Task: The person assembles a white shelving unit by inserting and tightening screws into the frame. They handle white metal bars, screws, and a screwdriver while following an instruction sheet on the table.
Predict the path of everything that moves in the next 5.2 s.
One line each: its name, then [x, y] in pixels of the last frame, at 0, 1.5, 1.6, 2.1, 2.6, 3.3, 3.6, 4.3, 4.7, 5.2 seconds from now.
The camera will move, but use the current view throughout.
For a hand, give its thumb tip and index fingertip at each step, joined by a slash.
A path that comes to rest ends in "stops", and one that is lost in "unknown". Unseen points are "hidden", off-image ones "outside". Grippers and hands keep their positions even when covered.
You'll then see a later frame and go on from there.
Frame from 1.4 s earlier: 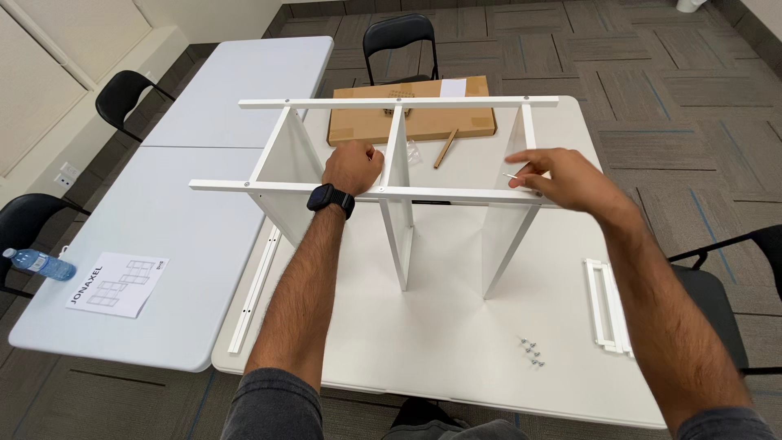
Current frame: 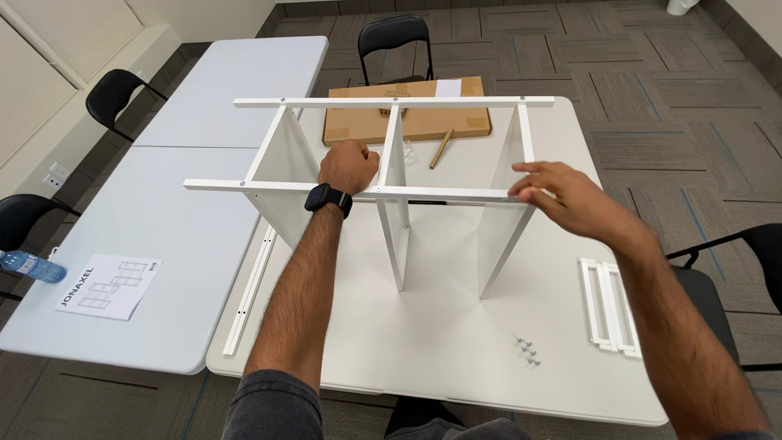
silver hex key: hidden [545, 190] [547, 186] [547, 187] [547, 188] [513, 178] [522, 181] [543, 188] [553, 176] hidden
right hand: [516, 191]/[514, 194] [561, 194]/[556, 207] [568, 176]/[561, 193] [512, 191]/[510, 192] [565, 193]/[562, 198] [519, 186]/[521, 183] [543, 197]/[532, 197] [559, 190]/[547, 192] [562, 180]/[547, 177] [527, 193]/[539, 194]

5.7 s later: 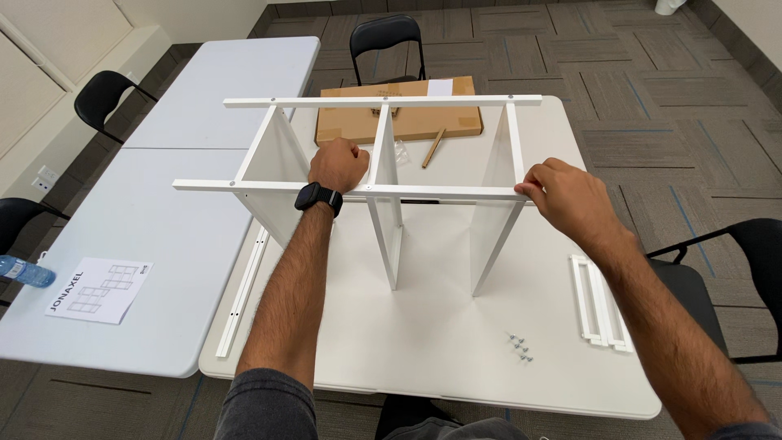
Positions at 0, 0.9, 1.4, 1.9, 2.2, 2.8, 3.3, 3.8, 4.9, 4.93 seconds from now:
silver hex key: hidden hidden hidden [567, 216] [564, 268] hidden hidden hidden hidden hidden
small silver screw: hidden hidden hidden [544, 209] [552, 261] [544, 340] [549, 360] [534, 365] [526, 369] [526, 369]
left hand: [360, 155]/[361, 168] [360, 156]/[360, 168] [357, 155]/[358, 167] [356, 156]/[358, 168] [357, 157]/[357, 168] [364, 149]/[365, 155] [524, 210]/[528, 185] stops
right hand: [524, 188]/[531, 188] [524, 190]/[528, 188] [523, 189]/[527, 187] [549, 216]/[555, 212] [552, 270]/[550, 252] [543, 342]/[543, 336] [550, 364]/[549, 360] [533, 368]/[534, 368] [571, 378]/[565, 365] [572, 374]/[564, 359]

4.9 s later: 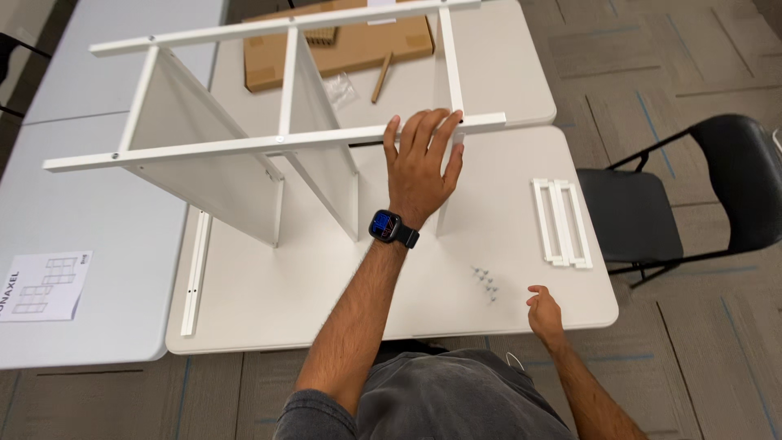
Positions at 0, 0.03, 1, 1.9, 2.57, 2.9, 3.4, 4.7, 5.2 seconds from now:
silver hex key: hidden hidden hidden hidden hidden hidden [274, 136] [262, 135] [252, 115]
left hand: [462, 144]/[462, 113] [460, 145]/[460, 113] [301, 148]/[277, 127] [304, 152]/[283, 129] [308, 149]/[287, 127] [303, 149]/[282, 126] stops
right hand: [536, 300]/[531, 289] [537, 297]/[530, 284] [358, 176]/[361, 170] [281, 133]/[282, 130] [288, 130]/[289, 129] [289, 131]/[287, 127] [282, 135]/[272, 130] [254, 141]/[272, 152] [242, 110]/[263, 112]

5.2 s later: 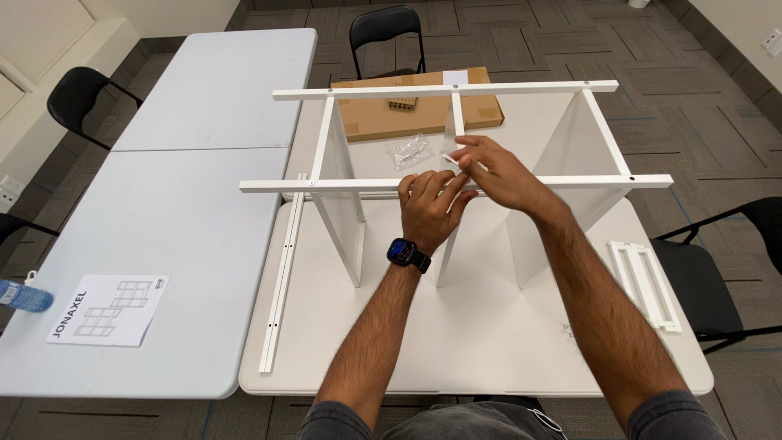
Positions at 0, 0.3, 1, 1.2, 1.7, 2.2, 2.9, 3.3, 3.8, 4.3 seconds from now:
silver hex key: [452, 160] [471, 189] [446, 177] [480, 180] [456, 164] [477, 160] [475, 158] [481, 181] [462, 183] [469, 159]
right hand: [459, 155]/[451, 159] [476, 165]/[457, 186] [466, 160]/[444, 169] [490, 155]/[471, 188] [477, 153]/[452, 156] [496, 139]/[480, 162] [498, 140]/[475, 158] [497, 165]/[471, 190] [478, 173]/[450, 170] [488, 147]/[469, 156]

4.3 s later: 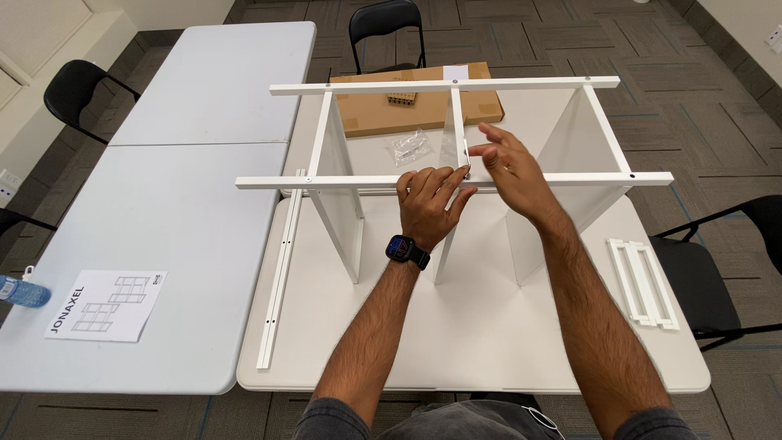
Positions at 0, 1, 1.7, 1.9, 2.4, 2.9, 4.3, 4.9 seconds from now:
silver hex key: [467, 154] [472, 171] [480, 163] [484, 153] [523, 303] [555, 356] hidden [571, 332]
small silver screw: [468, 175] [467, 174] [470, 165] [471, 156] [491, 273] [535, 349] [599, 363] [594, 353]
left hand: [473, 189]/[465, 168] [468, 180]/[466, 170] [471, 170]/[467, 166] [474, 163]/[470, 159] [488, 265]/[491, 258] [539, 341]/[536, 338] [561, 372]/[555, 362] [534, 353]/[531, 344]
right hand: [486, 143]/[467, 151] [468, 184]/[465, 182] [484, 162]/[476, 157] [489, 158]/[483, 149] [527, 286]/[520, 270] [541, 347]/[534, 348] [599, 365]/[598, 357] [570, 344]/[565, 326]

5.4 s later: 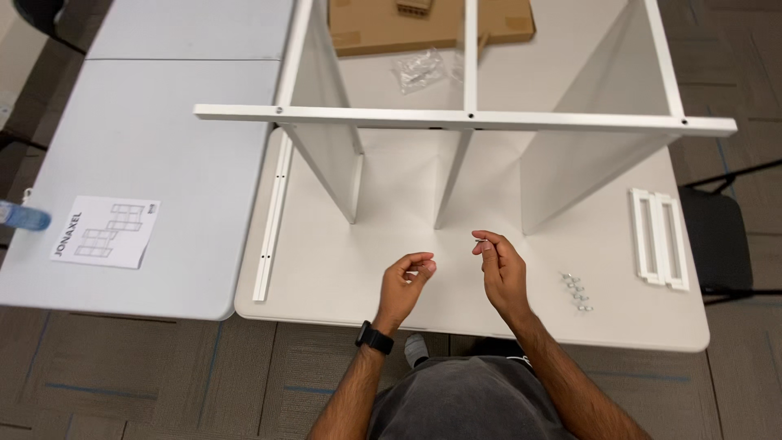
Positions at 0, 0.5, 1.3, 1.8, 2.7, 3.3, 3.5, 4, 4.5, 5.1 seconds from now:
silver hex key: [480, 241] [454, 211] [289, 97] [293, 96] [288, 96] [285, 81] [236, 86] [274, 99] [245, 81] [260, 83]
small silver screw: [279, 110] [279, 110] [279, 110] [279, 110] [277, 101] [291, 100] [284, 101] [264, 102] stops
left hand: [436, 266]/[433, 255] [369, 248]/[363, 238] [281, 123]/[262, 98] [280, 116]/[272, 102] [285, 118]/[283, 101] stops
right hand: [491, 246]/[473, 234] [462, 211]/[458, 206] [269, 93]/[268, 85] [280, 98]/[278, 91] [292, 98]/[282, 90] [282, 67]/[284, 59] [237, 80]/[252, 80] [267, 79]/[290, 111] [240, 84]/[268, 78] [262, 63]/[283, 81]

